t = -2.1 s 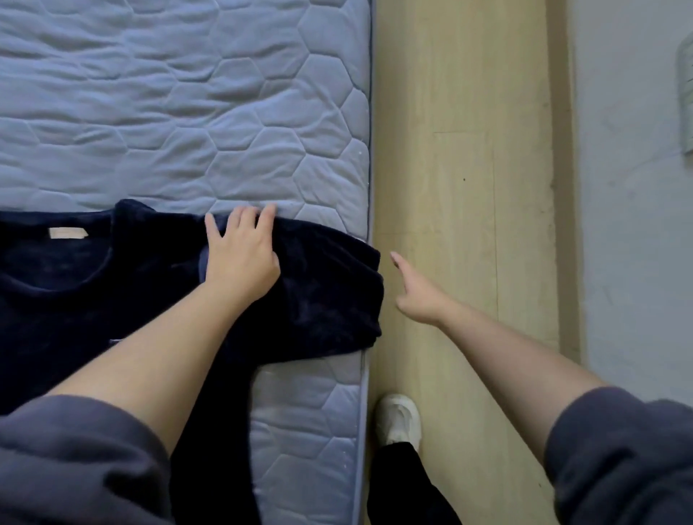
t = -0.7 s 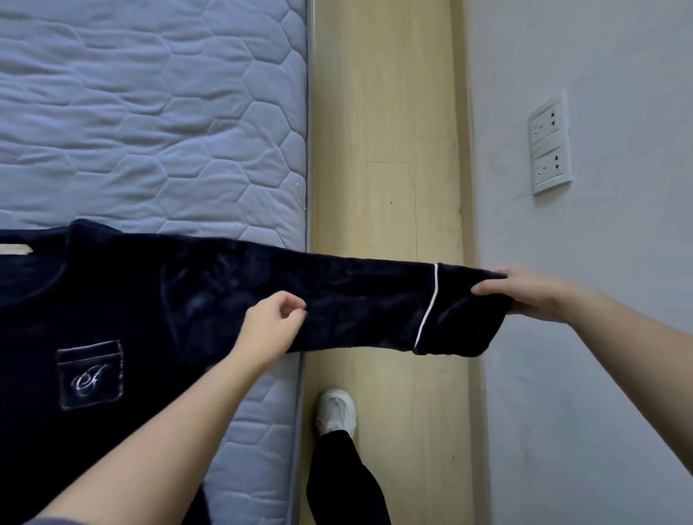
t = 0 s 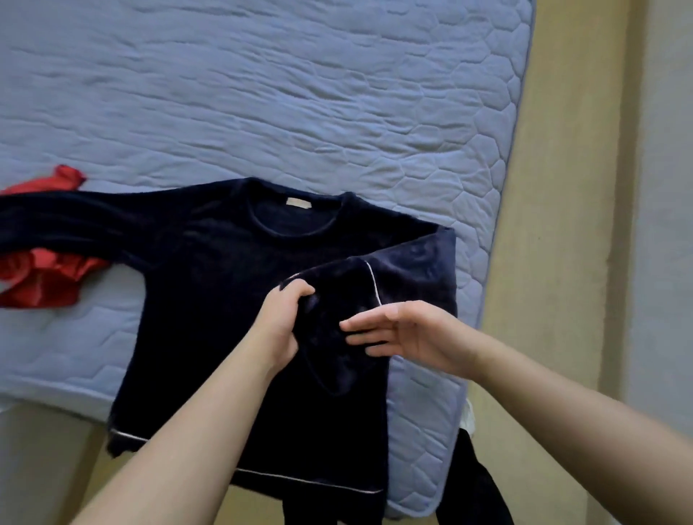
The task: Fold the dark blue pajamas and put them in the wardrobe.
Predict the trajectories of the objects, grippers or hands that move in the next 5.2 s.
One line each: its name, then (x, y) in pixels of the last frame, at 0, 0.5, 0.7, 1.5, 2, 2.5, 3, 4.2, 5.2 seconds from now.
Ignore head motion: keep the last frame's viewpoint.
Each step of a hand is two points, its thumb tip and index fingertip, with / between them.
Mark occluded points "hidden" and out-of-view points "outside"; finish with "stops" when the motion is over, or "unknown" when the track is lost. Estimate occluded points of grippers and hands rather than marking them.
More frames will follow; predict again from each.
dark blue pajama top: (254, 319) (243, 338) (248, 342) (255, 322) (262, 328) (260, 330) (260, 330) (108, 255) (258, 339)
left hand: (315, 292)/(327, 285) (172, 377)/(138, 379) (207, 372)/(181, 337) (376, 307)/(377, 310) (375, 305)/(384, 311) (257, 333)/(245, 304) (195, 382)/(183, 354) outside (194, 356)/(199, 358)
right hand: (383, 318)/(349, 324) (338, 310)/(334, 306) (348, 317)/(356, 272) (372, 225)/(352, 210) (387, 221)/(392, 215) (288, 306)/(284, 275) (285, 321)/(293, 292) (70, 271)/(81, 243) (336, 407)/(355, 411)

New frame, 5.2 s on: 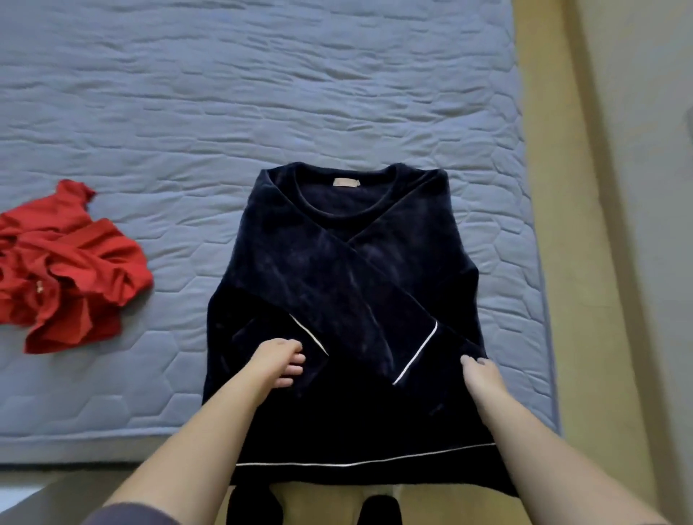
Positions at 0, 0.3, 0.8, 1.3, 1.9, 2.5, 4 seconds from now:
dark blue pajama top: (346, 319) (339, 314) (323, 296) (320, 297) (343, 309) (343, 309) (340, 390)
left hand: (300, 344)/(304, 346) (250, 280)/(254, 282) (231, 273)/(241, 268) (215, 271)/(232, 272) (224, 310)/(214, 282) (223, 438)/(208, 429) (59, 520)/(85, 511)
right hand: (463, 358)/(473, 362) (355, 279)/(362, 262) (256, 192)/(270, 194) (244, 201)/(244, 176) (266, 247)/(266, 221) (411, 382)/(415, 349) (600, 464)/(590, 439)

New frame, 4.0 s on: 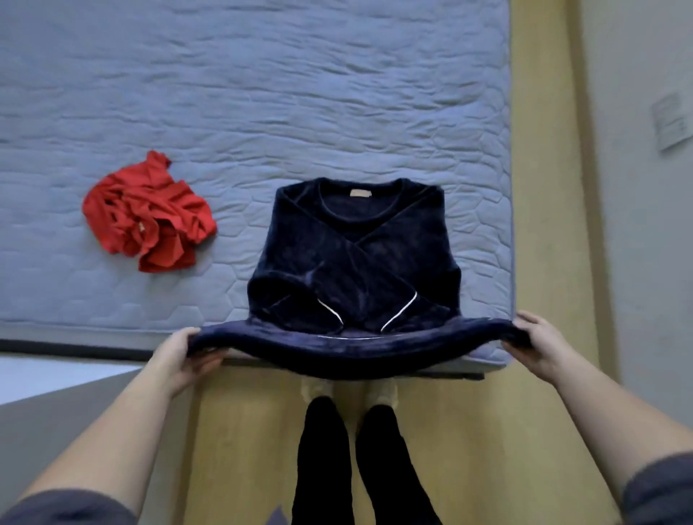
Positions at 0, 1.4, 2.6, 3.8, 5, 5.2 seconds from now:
dark blue pajama top: (355, 287) (353, 236) (342, 279) (340, 281) (352, 280) (353, 271)
left hand: (200, 334)/(213, 332) (278, 255)/(256, 242) (320, 301)/(320, 307) (312, 293)/(317, 303) (302, 281)/(293, 298) (307, 251)/(292, 261)
right hand: (512, 327)/(508, 314) (419, 254)/(439, 240) (378, 239)/(393, 215) (342, 245)/(357, 250) (390, 303)/(398, 309) (393, 270)/(395, 277)

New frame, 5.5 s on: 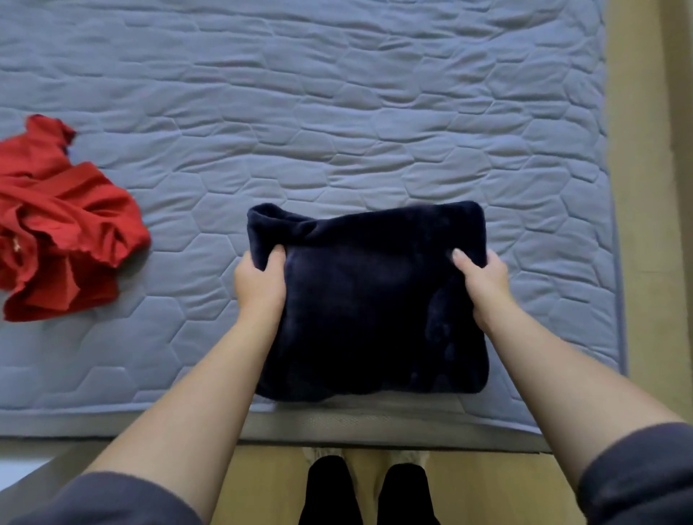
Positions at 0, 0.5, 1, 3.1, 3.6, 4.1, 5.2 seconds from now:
left hand: (278, 249)/(282, 257) (336, 297)/(326, 244) (329, 277)/(314, 236) unknown
right hand: (452, 253)/(453, 252) (382, 286)/(383, 238) (373, 278)/(377, 240) unknown

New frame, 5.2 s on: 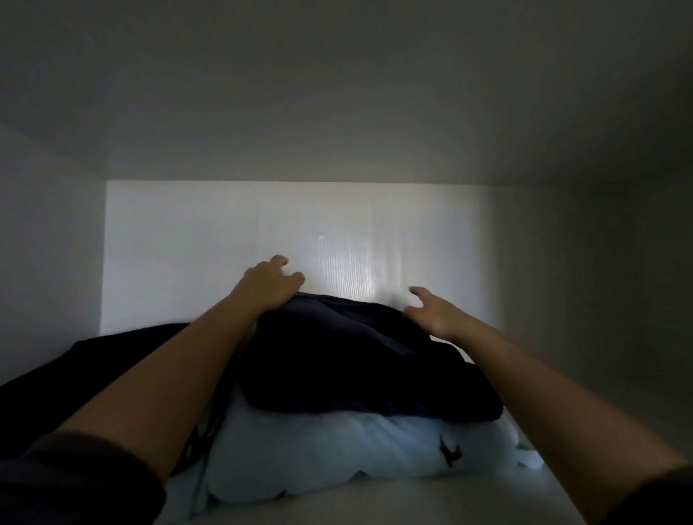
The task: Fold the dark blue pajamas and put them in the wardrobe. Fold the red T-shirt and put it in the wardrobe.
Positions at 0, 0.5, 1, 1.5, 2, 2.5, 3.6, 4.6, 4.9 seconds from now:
dark blue pajama top: (363, 363) (362, 383) (353, 369) (353, 369) hidden hidden hidden hidden hidden
left hand: (299, 272)/(284, 258) (327, 335)/(312, 334) (444, 392)/(435, 359) unknown
right hand: (404, 305)/(412, 285) (365, 348)/(375, 336) (508, 459)/(486, 394) unknown

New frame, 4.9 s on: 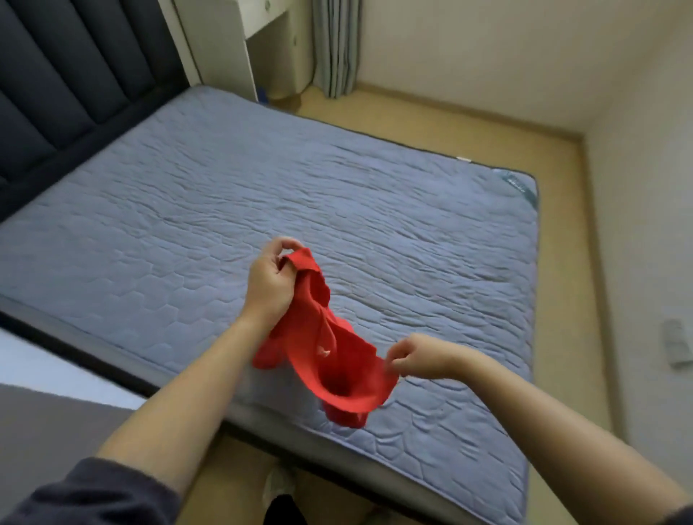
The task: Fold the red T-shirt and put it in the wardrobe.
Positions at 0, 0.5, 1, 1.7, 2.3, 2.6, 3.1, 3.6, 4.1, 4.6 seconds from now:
red polo T-shirt: (323, 341) (418, 353) (558, 313) (499, 305) (438, 293) (455, 305) (481, 304) (425, 313) (427, 294) (446, 334)
left hand: (294, 261)/(303, 253) (518, 205)/(515, 158) (510, 256)/(497, 237) (466, 59)/(465, 99) (474, 89)/(469, 77) (435, 111)/(456, 69) (487, 7)/(504, 26) (437, 23)/(450, 41) (408, 98)/(397, 103) (388, 189)/(405, 183)
right hand: (393, 367)/(384, 372) (513, 217)/(493, 235) outside outside outside outside (664, 205)/(599, 205) (613, 352)/(558, 242) (634, 261)/(611, 246) (587, 327)/(591, 321)

